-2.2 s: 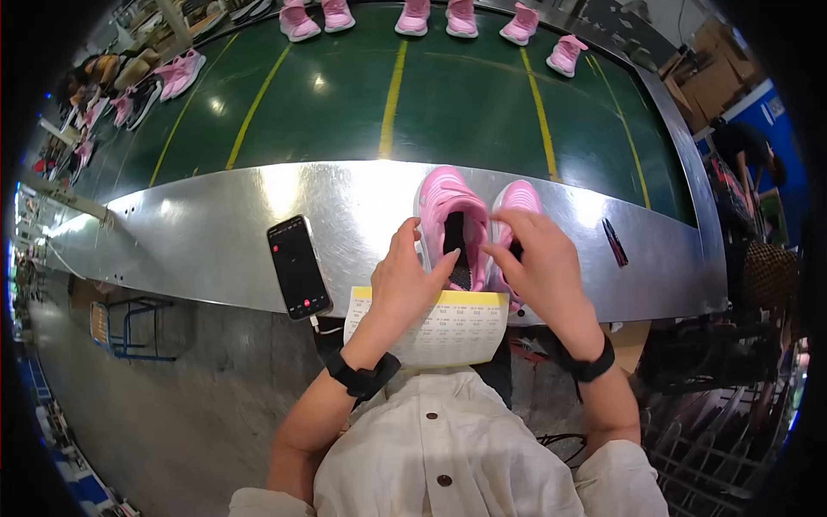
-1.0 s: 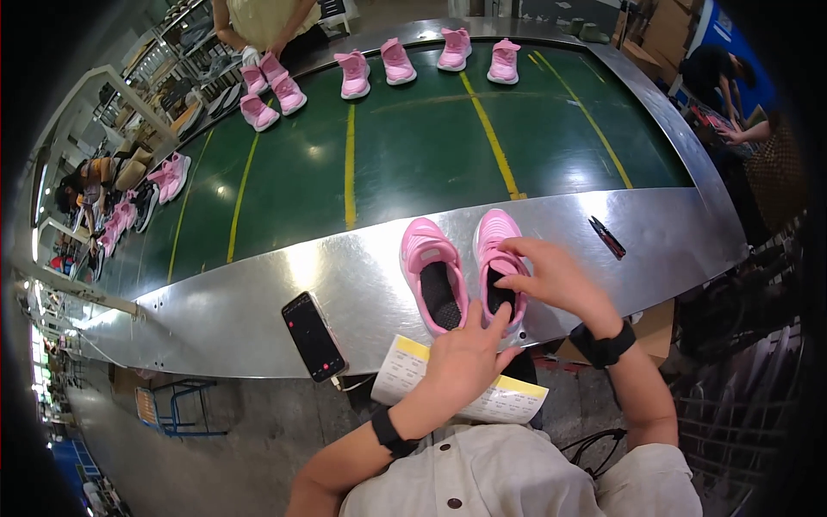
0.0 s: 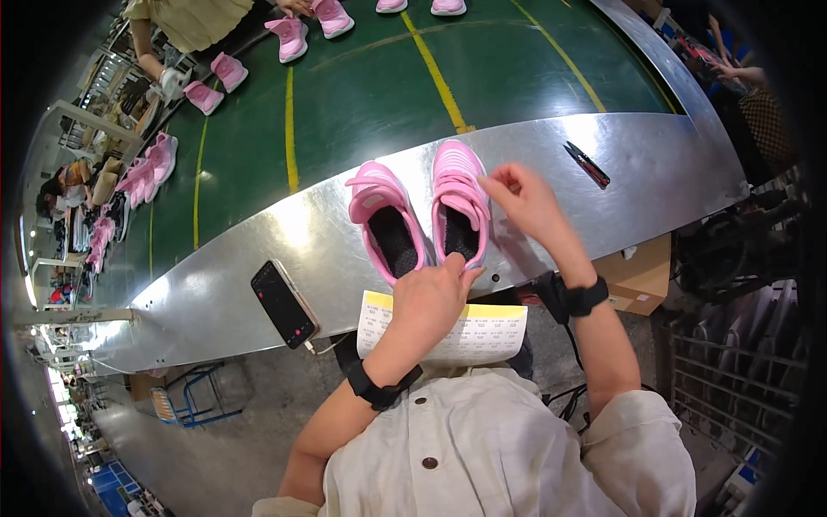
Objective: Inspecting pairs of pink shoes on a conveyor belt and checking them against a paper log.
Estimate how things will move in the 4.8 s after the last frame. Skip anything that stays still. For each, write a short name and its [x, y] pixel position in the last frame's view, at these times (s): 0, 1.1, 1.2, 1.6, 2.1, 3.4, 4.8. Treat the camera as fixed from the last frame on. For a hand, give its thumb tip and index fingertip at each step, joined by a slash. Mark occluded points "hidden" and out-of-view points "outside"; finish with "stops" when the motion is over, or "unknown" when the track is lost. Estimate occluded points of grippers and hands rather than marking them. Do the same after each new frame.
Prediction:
white label sheet with yellow edge: [455, 332] [453, 329] [453, 324] [373, 307] [372, 326] [380, 301] [344, 296]
pink sneaker with loose strap: [460, 204] [453, 199] [453, 198] [422, 197] stops
left hand: [478, 271]/[454, 278] [485, 262]/[461, 267] [485, 260]/[463, 258] [370, 217]/[359, 212] [357, 228]/[348, 227] [383, 245]/[374, 239] [285, 275]/[290, 269]
right hand: [481, 181]/[491, 181] [463, 213]/[476, 158] [457, 196]/[465, 142] [483, 262]/[485, 242] [458, 265]/[459, 242] [462, 277]/[478, 229] [444, 277]/[455, 239]

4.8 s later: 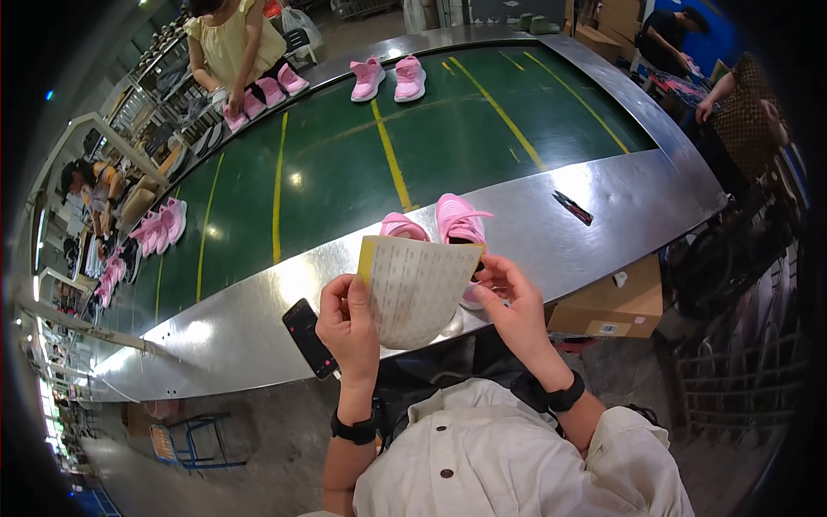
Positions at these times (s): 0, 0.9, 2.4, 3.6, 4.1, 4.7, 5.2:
white label sheet with yellow edge: [413, 290] [476, 305] [459, 325] [439, 362] [366, 344] [379, 354] [383, 354]
pink sneaker: [403, 229] [403, 229] [403, 229] [403, 229] [413, 248] stops
left hand: [357, 280]/[357, 280] [467, 294]/[450, 264] [466, 314]/[453, 298] [438, 306]/[436, 306] [427, 317]/[425, 315] [421, 331]/[420, 330] [421, 331]/[421, 329]
right hand: [480, 290]/[487, 260] [503, 304]/[501, 283] [486, 295]/[486, 284] [465, 300]/[460, 297] [434, 267]/[435, 269] [429, 281]/[431, 280] [424, 280]/[425, 275]

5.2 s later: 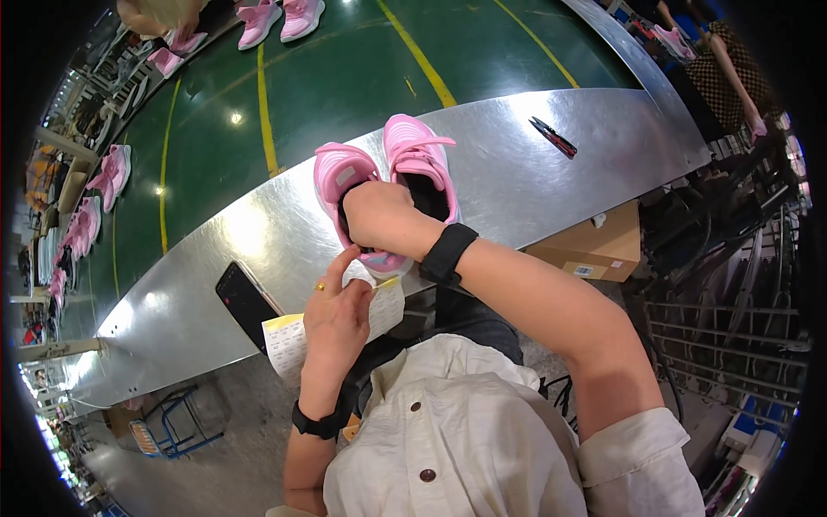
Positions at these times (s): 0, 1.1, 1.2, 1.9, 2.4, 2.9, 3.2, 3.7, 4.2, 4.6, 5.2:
white label sheet with yellow edge: [323, 330] [386, 314] [388, 316] [379, 286] [382, 292] [347, 324] [356, 333] [353, 318] [360, 321] [378, 315] [364, 339]
pink sneaker: [351, 194] [420, 80] [428, 68] outside stops
pink sneaker with loose strap: [420, 168] [446, 138] [444, 120] outside stops
left hand: [365, 296]/[364, 295] [404, 285]/[402, 284] [406, 282]/[404, 282] [400, 261]/[396, 265] [403, 230]/[398, 229] [313, 309]/[295, 298] [315, 329]/[300, 318] [289, 325]/[245, 300] [297, 331]/[279, 294] [316, 326]/[303, 301] [302, 323]/[289, 323]
right hand: [364, 230]/[365, 223] [417, 104]/[414, 103] [427, 67]/[419, 77] [324, 55]/[314, 51] [423, 226]/[413, 218] [384, 249]/[379, 241] [394, 264]/[385, 258] [426, 246]/[420, 240] [443, 250]/[439, 242] [456, 243]/[454, 238] [443, 260]/[440, 250]

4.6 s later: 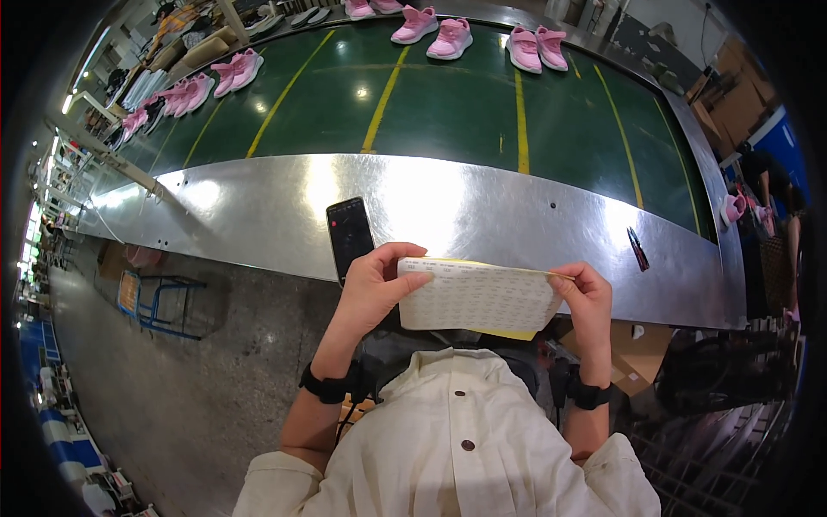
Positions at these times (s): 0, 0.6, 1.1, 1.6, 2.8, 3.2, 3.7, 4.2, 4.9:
white label sheet with yellow edge: [476, 299] [460, 308] [473, 312] [476, 320] [485, 302] [486, 316] [484, 322] [487, 328] [509, 325]
left hand: [426, 278]/[423, 256] [427, 267]/[412, 262] [472, 286]/[465, 275] [469, 274]/[472, 272] [449, 252]/[464, 255] [475, 264]/[489, 268] [467, 257]/[483, 276] [445, 262]/[460, 273] [489, 261]/[495, 274]
right hand: [554, 278]/[553, 274] [543, 283]/[542, 276] [495, 278]/[498, 275] [498, 276]/[497, 275] [554, 275]/[554, 273] [493, 271]/[491, 256] [489, 275]/[491, 272] [466, 280]/[473, 278] [499, 281]/[506, 272]

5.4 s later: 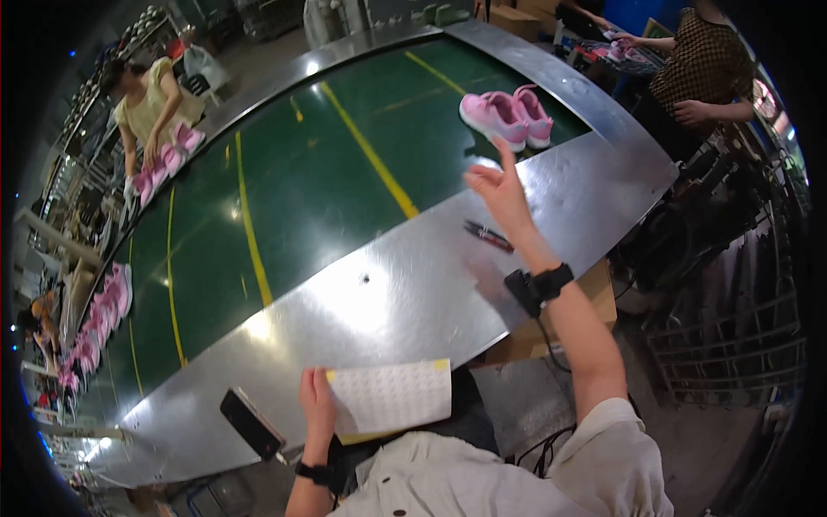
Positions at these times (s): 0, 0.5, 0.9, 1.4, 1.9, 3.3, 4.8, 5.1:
white label sheet with yellow edge: [390, 397] [397, 407] [389, 398] [405, 381] [393, 403] [380, 434] [389, 433] [390, 430]
pink sneaker with white sole: [494, 119] [485, 119] [486, 126] [384, 191] [325, 338] [298, 346] stops
pink sneaker with loose strap: [531, 116] [522, 102] [526, 119] [415, 169] [388, 297] [382, 287] stops
left hand: [319, 371]/[326, 373] [324, 387]/[330, 388] [344, 377]/[344, 374] [352, 350]/[352, 347] [341, 374]/[345, 367] [342, 373]/[339, 368] [348, 388]/[345, 374] [347, 388]/[344, 372]
right hand: [465, 177]/[491, 141] [516, 142]/[508, 118] [512, 154]/[513, 132] [433, 231]/[427, 204] [395, 336]/[382, 313] [350, 353]/[352, 345] [350, 348]/[350, 338] [349, 345]/[350, 335]

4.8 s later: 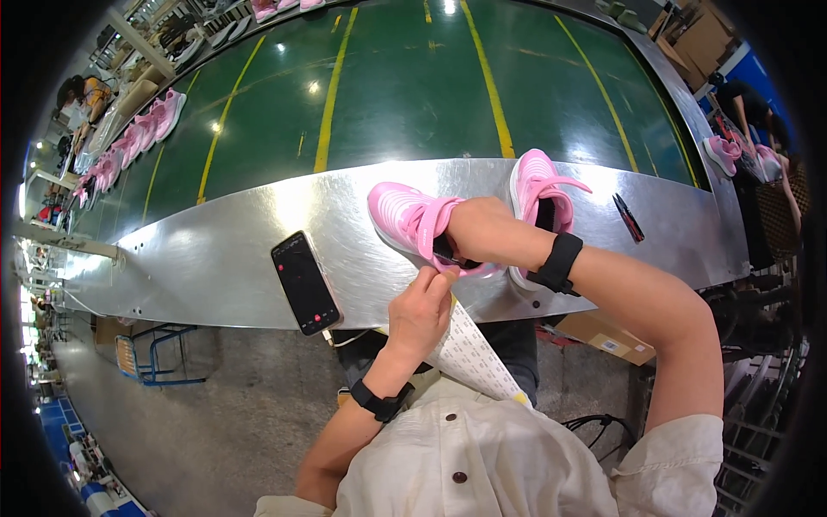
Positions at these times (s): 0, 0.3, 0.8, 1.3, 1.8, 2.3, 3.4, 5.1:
white label sheet with yellow edge: [470, 355] [471, 353] [472, 351] [474, 347] [461, 338] [445, 306] [448, 317] [463, 288]
pink sneaker with white sole: [420, 226] [416, 226] [418, 225] [430, 227] [498, 211] [556, 118] [450, 11] [450, 11]
pink sneaker with loose strap: [541, 207] [541, 207] [541, 207] [541, 207] [552, 204] [566, 173] [480, 7] [480, 7]
left hand: [444, 290]/[455, 272] [443, 290]/[454, 271] [441, 288]/[450, 268] [450, 283]/[462, 257] [472, 274]/[490, 244] [451, 260]/[447, 248] [415, 261]/[413, 256] [396, 229]/[401, 239]
right hand: [460, 250]/[463, 240] [457, 246]/[461, 237] [458, 252]/[458, 238] [472, 243]/[468, 235] [529, 290]/[526, 246] [586, 111]/[560, 104] [448, 252]/[443, 237] [582, 269]/[578, 269]

